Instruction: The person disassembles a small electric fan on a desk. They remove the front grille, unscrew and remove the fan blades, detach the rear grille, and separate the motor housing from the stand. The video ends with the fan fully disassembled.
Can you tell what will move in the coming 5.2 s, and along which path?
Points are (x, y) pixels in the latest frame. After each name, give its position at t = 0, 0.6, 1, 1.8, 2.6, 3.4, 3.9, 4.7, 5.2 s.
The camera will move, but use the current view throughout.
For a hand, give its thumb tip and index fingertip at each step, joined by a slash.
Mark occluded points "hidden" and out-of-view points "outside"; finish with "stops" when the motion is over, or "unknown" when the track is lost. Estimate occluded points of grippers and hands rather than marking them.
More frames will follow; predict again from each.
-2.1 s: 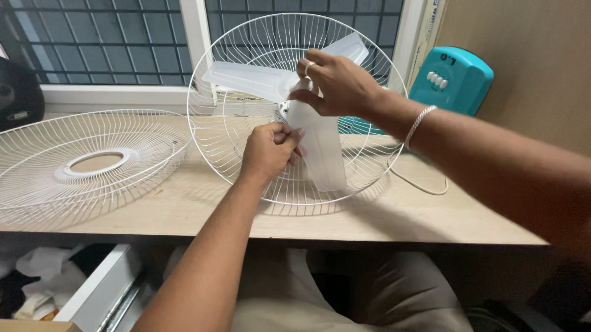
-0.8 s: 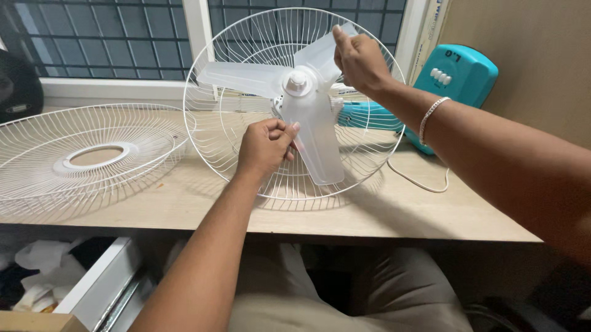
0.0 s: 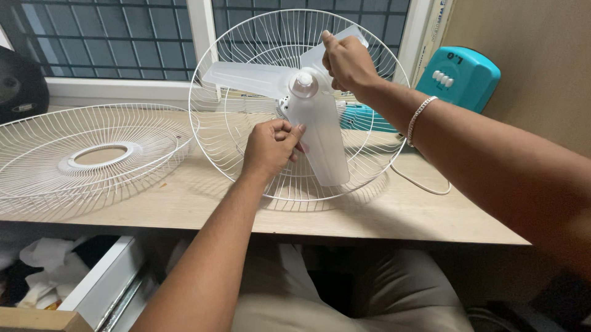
left hand: (304, 127)/(301, 140) (248, 89)/(278, 117) (261, 94)/(276, 108) (269, 103)/(286, 116) (270, 103)/(285, 116) (269, 102)/(285, 117) (269, 105)/(287, 120) (269, 103)/(286, 119) (271, 107)/(290, 122)
right hand: (327, 31)/(331, 70) (300, 51)/(322, 74) (285, 78)/(322, 83) (299, 64)/(319, 88) (287, 69)/(327, 78) (298, 70)/(326, 85) (298, 69)/(319, 86) (315, 86)/(298, 78) (296, 85)/(310, 79)

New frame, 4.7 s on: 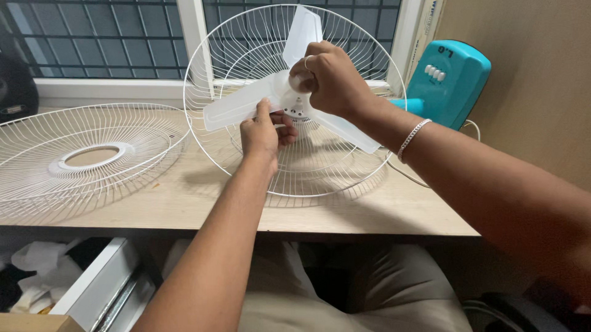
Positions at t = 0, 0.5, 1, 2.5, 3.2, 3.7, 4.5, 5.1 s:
left hand: (265, 100)/(282, 115) (267, 103)/(286, 118) (268, 102)/(285, 116) (272, 106)/(295, 123) (276, 109)/(299, 128) stops
right hand: (311, 81)/(294, 74) (291, 81)/(305, 75) (293, 85)/(304, 63) (300, 84)/(304, 67) (304, 80)/(292, 74) (297, 83)/(305, 73) (296, 83)/(296, 69) (295, 82)/(300, 54)

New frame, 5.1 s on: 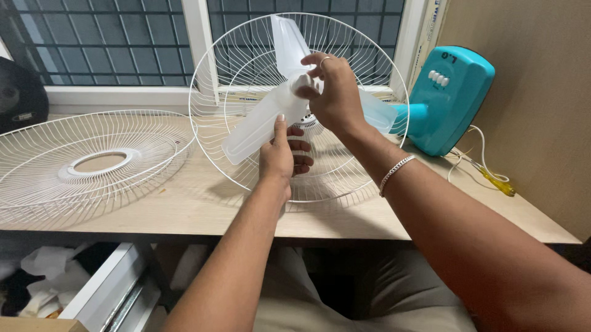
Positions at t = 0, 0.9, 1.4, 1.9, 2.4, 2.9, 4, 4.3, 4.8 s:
white round blade cap: (302, 86) (301, 85) (303, 84) (299, 84) (301, 86) (296, 84) (300, 84) (301, 81) (349, 116)
right hand: (298, 89)/(303, 62) (297, 92)/(303, 50) (295, 93)/(310, 53) (304, 99)/(300, 76) (300, 86)/(294, 72) (320, 88)/(315, 63) (298, 98)/(304, 67) (298, 87)/(303, 67) (354, 124)/(357, 101)

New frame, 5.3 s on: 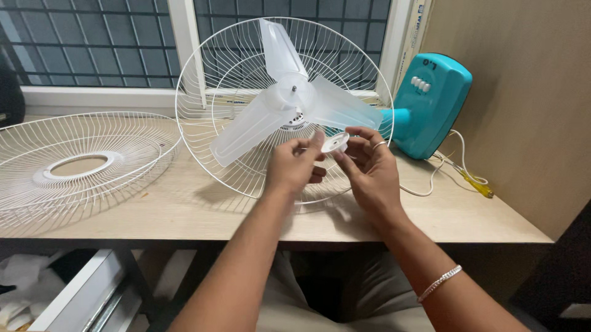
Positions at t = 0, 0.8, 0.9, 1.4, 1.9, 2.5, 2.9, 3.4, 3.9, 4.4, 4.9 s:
white round blade cap: (334, 143) (258, 134) (245, 144) (122, 201) (134, 186) (126, 187) (104, 187) (109, 188) stops
white wire front grille: (78, 166) (78, 166) (78, 166) (76, 161) (94, 141) (88, 144) stops
left hand: (319, 131)/(321, 149) (277, 144)/(254, 131) (236, 138)/(222, 134) (61, 195)/(50, 195) (68, 163)/(54, 166) (130, 196)/(127, 186) (97, 192)/(94, 180) (199, 141)/(195, 133) (265, 89)/(264, 87) (272, 113)/(264, 111) (287, 124)/(273, 120)
right hand: (336, 152)/(348, 130) (265, 150)/(269, 133) (240, 156)/(243, 138) (126, 229)/(134, 191) (132, 199)/(148, 182) (157, 202)/(151, 159) (170, 210)/(155, 166) (235, 193)/(219, 185) (357, 124)/(376, 107) (326, 126)/(335, 124) (315, 143)/(322, 135)

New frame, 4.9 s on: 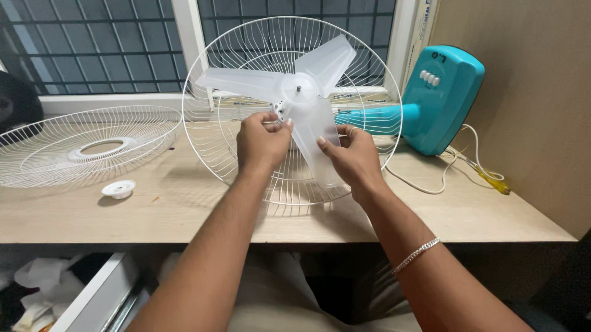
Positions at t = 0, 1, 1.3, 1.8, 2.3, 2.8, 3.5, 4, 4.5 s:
translucent three-blade fan propeller: (299, 91) (300, 93) (301, 92) (301, 91) (299, 90) (300, 86) (293, 66) (244, 51) (188, 64)
left hand: (290, 122)/(276, 119) (277, 100)/(289, 108) (277, 97)/(291, 101) (298, 80)/(297, 98) (304, 86)/(296, 101) (305, 83)/(301, 98) (294, 94)/(289, 97) (269, 133)/(273, 131) (240, 150)/(240, 133)
right hand: (318, 140)/(325, 132) (332, 147)/(333, 137) (331, 152)/(328, 138) (328, 152)/(328, 139) (327, 153)/(325, 139) (329, 151)/(329, 137) (325, 143)/(322, 127) (283, 140)/(286, 121) (253, 151)/(254, 142)

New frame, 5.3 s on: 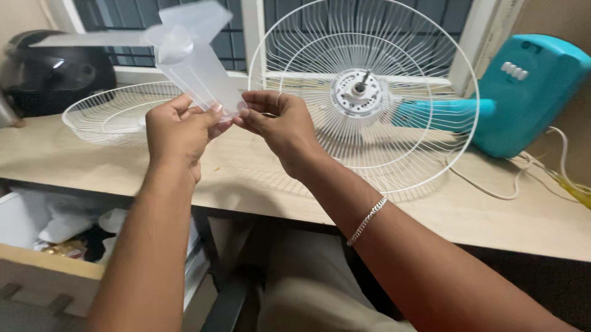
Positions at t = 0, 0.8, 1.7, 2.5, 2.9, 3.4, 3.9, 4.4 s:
translucent three-blade fan propeller: (172, 41) (155, 114) (172, 108) (172, 108) (172, 108) hidden hidden hidden
left hand: (218, 107)/(214, 92) (166, 112)/(162, 120) (217, 93)/(223, 104) (382, 90)/(361, 63) (373, 73)/(370, 78) (387, 57)/(367, 62) (354, 80)/(357, 67) (351, 84)/(355, 69)
right hand: (243, 109)/(242, 97) (201, 122)/(205, 103) (248, 110)/(245, 92) (418, 95)/(420, 82) (406, 99)/(406, 90) (398, 67)/(394, 60) (375, 85)/(369, 72) (374, 87)/(366, 74)

